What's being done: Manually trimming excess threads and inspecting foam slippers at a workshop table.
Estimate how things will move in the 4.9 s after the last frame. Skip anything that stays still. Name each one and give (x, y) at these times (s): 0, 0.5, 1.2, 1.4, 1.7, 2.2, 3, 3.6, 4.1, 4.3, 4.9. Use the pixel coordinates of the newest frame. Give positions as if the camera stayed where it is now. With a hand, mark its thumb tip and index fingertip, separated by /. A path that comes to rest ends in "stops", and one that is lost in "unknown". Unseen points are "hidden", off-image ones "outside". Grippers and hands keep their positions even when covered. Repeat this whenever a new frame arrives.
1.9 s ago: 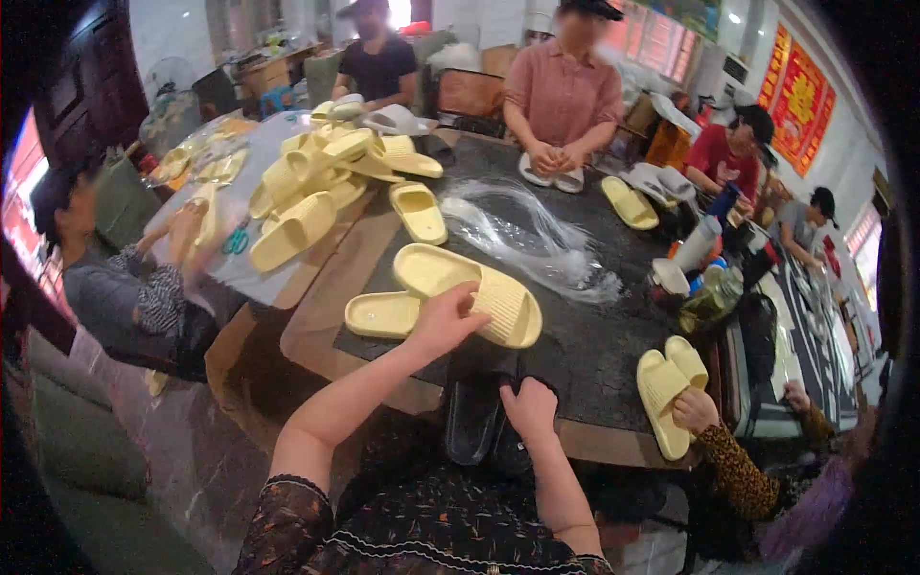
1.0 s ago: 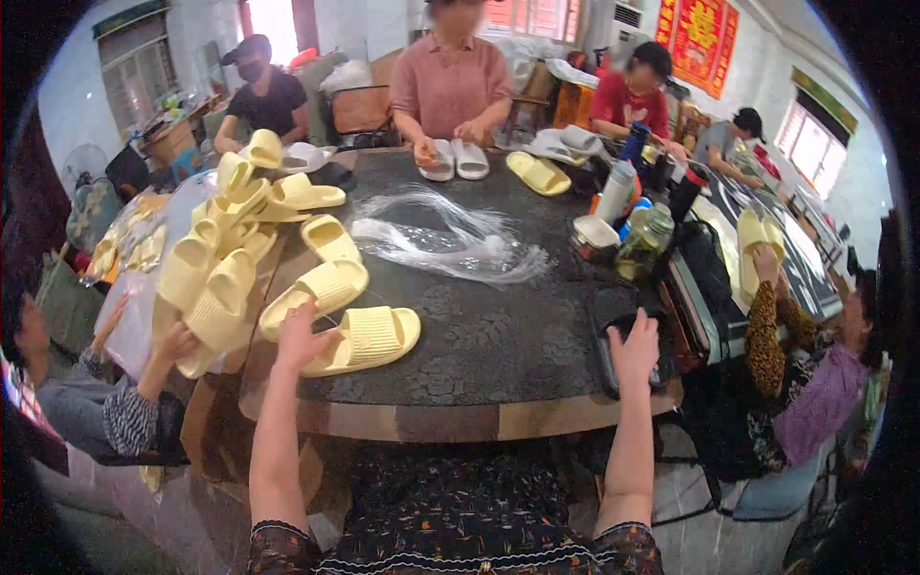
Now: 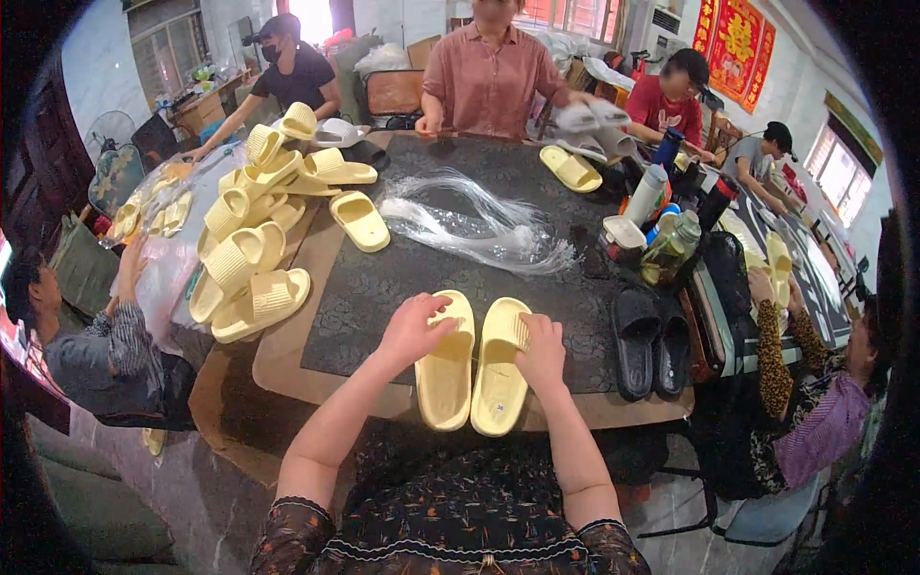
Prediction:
left hand: (456, 324)/(450, 304) (479, 374)/(484, 345) (467, 310)/(467, 308) (468, 320)/(467, 314) (473, 322)/(472, 317) stops
right hand: (524, 352)/(525, 319) (520, 348)/(522, 317) (482, 319)/(486, 306) (486, 319)/(486, 315) (491, 318)/(489, 316) (498, 315)/(497, 317) (490, 322)/(491, 324) (497, 316)/(497, 315) (492, 319)/(492, 320) (487, 323)/(489, 326) (496, 318)/(497, 320)

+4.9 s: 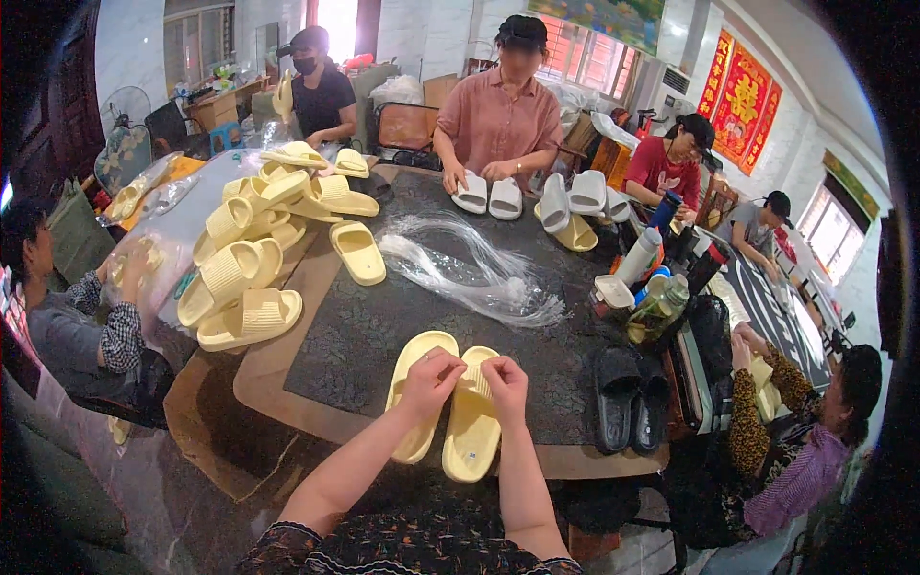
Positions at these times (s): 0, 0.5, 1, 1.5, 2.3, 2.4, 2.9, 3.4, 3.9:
pair of yellow foam slippers: (448, 405) (447, 406) (444, 406) (448, 405) (445, 403) (445, 403) (497, 412) (638, 384) (630, 389)
pair of yellow foam slippers: (239, 303) (239, 303) (239, 303) (239, 303) (240, 302) (251, 309) (360, 410) (449, 419) (448, 418)
left hand: (462, 369)/(461, 366) (462, 369)/(460, 366) (461, 363)/(459, 362) (462, 367)/(462, 363) (255, 300)/(227, 284) (271, 316)/(250, 298) (352, 396)/(359, 386) (445, 400)/(452, 399) (436, 389)/(439, 350)
right hand: (485, 365)/(485, 367) (486, 366)/(487, 367) (483, 406)/(489, 403) (449, 398)/(469, 395) (437, 396)/(457, 401) (436, 395)/(456, 400) (496, 406)/(508, 411) (645, 372)/(653, 377) (496, 427)/(517, 387)

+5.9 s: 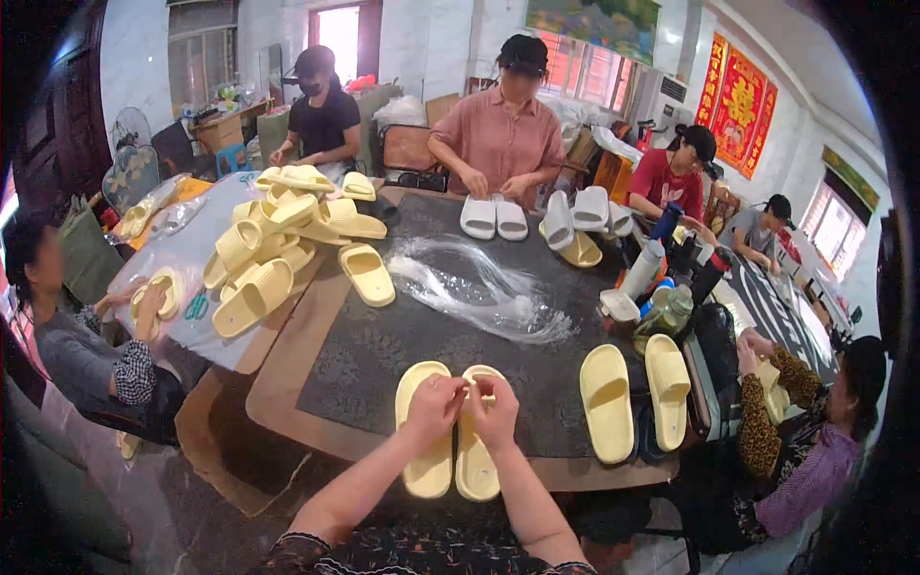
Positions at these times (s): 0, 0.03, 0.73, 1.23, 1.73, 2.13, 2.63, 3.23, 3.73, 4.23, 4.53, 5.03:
right hand: (476, 385)/(480, 377) (478, 385)/(483, 377) (475, 397)/(480, 389) (470, 399)/(472, 398) (497, 388)/(499, 390) (485, 392)/(485, 394) (496, 387)/(499, 387) (487, 391)/(487, 392) (495, 389)/(497, 389) (486, 389)/(490, 392) (478, 396)/(483, 399) (505, 399)/(504, 399)

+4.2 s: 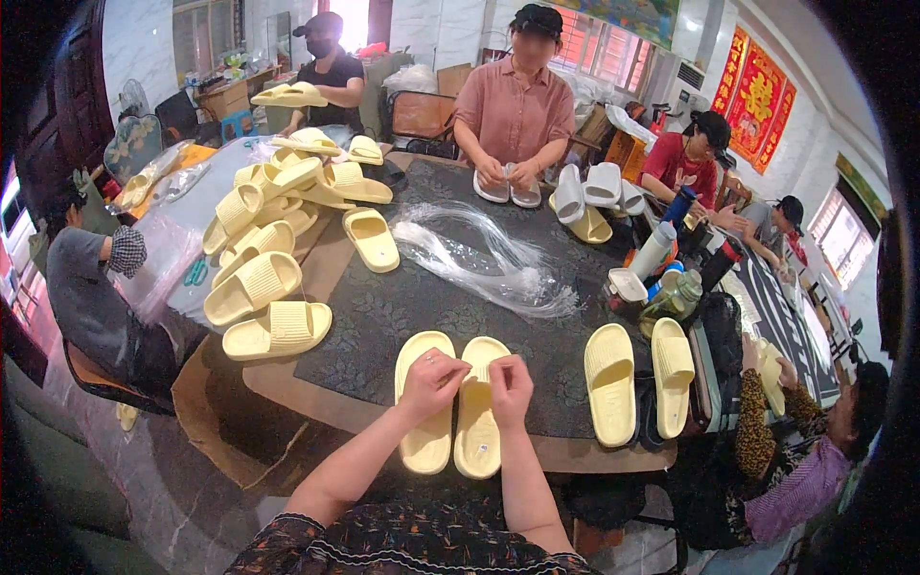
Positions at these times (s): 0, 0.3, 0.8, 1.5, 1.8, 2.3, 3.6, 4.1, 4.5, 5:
pair of yellow foam slippers: (453, 404) (453, 405) (450, 406) (449, 406) (462, 404) (495, 419) (571, 423) (671, 374) stops
pair of yellow foam slippers: (266, 309) (266, 309) (266, 309) (260, 316) (343, 363) (402, 412) (403, 415) (405, 413) (407, 418) (447, 418)
left hand: (465, 373)/(466, 368) (465, 373)/(465, 370) (456, 366)/(461, 357) (271, 309)/(266, 308) (344, 355)/(348, 351) (390, 435)/(394, 413) (394, 414)/(386, 409) (401, 413)/(386, 411) (404, 417)/(393, 414) (448, 435)/(442, 402)
right hand: (491, 364)/(494, 368) (482, 371)/(486, 375) (509, 376)/(508, 376) (437, 414)/(466, 406) (458, 405)/(475, 406) (488, 415)/(508, 415) (569, 426)/(580, 431) (680, 362)/(685, 369) (610, 364)/(621, 353) (472, 364)/(487, 352)

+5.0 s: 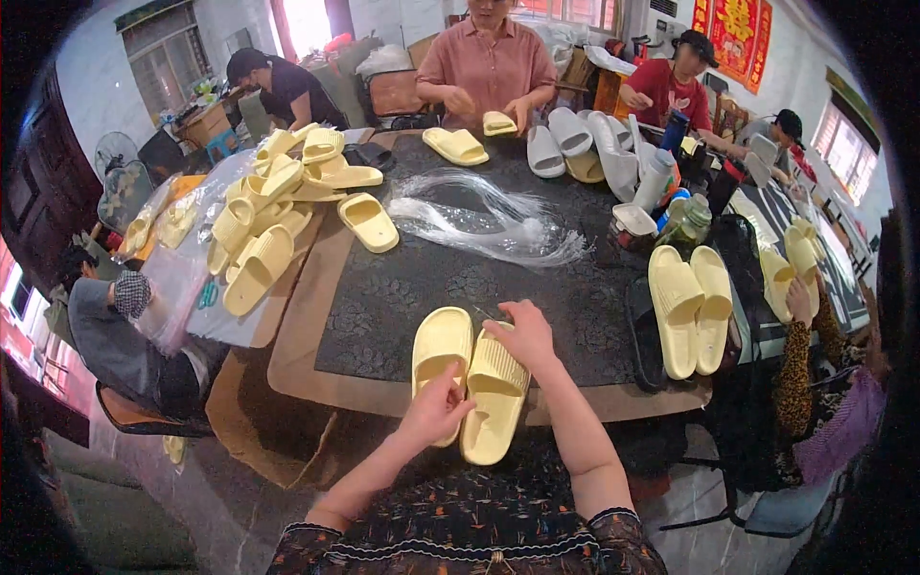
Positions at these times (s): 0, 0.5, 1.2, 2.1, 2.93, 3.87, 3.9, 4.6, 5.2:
left hand: (474, 402)/(463, 369) (475, 298)/(459, 276) (478, 300)/(482, 302) stops
right hand: (489, 326)/(502, 311) (482, 303)/(485, 299) (485, 305)/(489, 307) stops

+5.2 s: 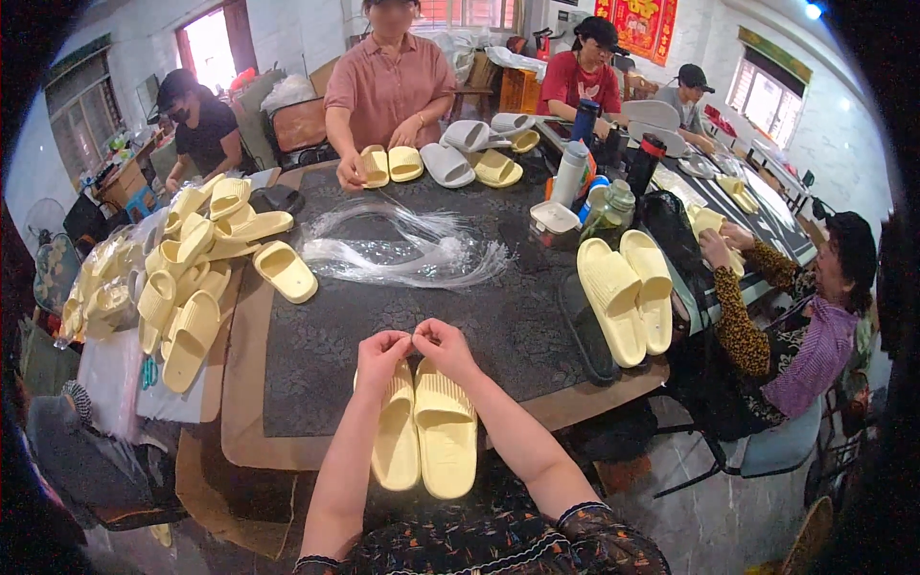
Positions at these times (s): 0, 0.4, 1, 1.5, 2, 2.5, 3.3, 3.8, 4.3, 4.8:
pair of yellow foam slippers: (420, 425) (420, 425) (420, 425) (420, 425) (420, 425) (420, 425) (420, 425) (420, 425) (425, 416) (492, 371)
thin clear plastic tie: (411, 336) (412, 338) (407, 336) (410, 336) (412, 336) (411, 341) (407, 337) (404, 334) (381, 334) hidden
left hand: (408, 340)/(411, 339) (408, 342)/(412, 341) (399, 336)/(402, 336) (404, 339)/(407, 339) (407, 340)/(410, 340) (407, 343)/(410, 344) (400, 339)/(404, 338) (390, 330)/(393, 329) (360, 332)/(362, 331) (363, 344)/(364, 340)
right hand: (415, 338)/(417, 340) (414, 340)/(417, 341) (415, 338)/(418, 338) (417, 336)/(419, 336) (416, 337)/(418, 338) (415, 340)/(417, 342) (415, 337)/(417, 339) (430, 327)/(432, 324) (407, 424)/(433, 418) (495, 368)/(508, 372)

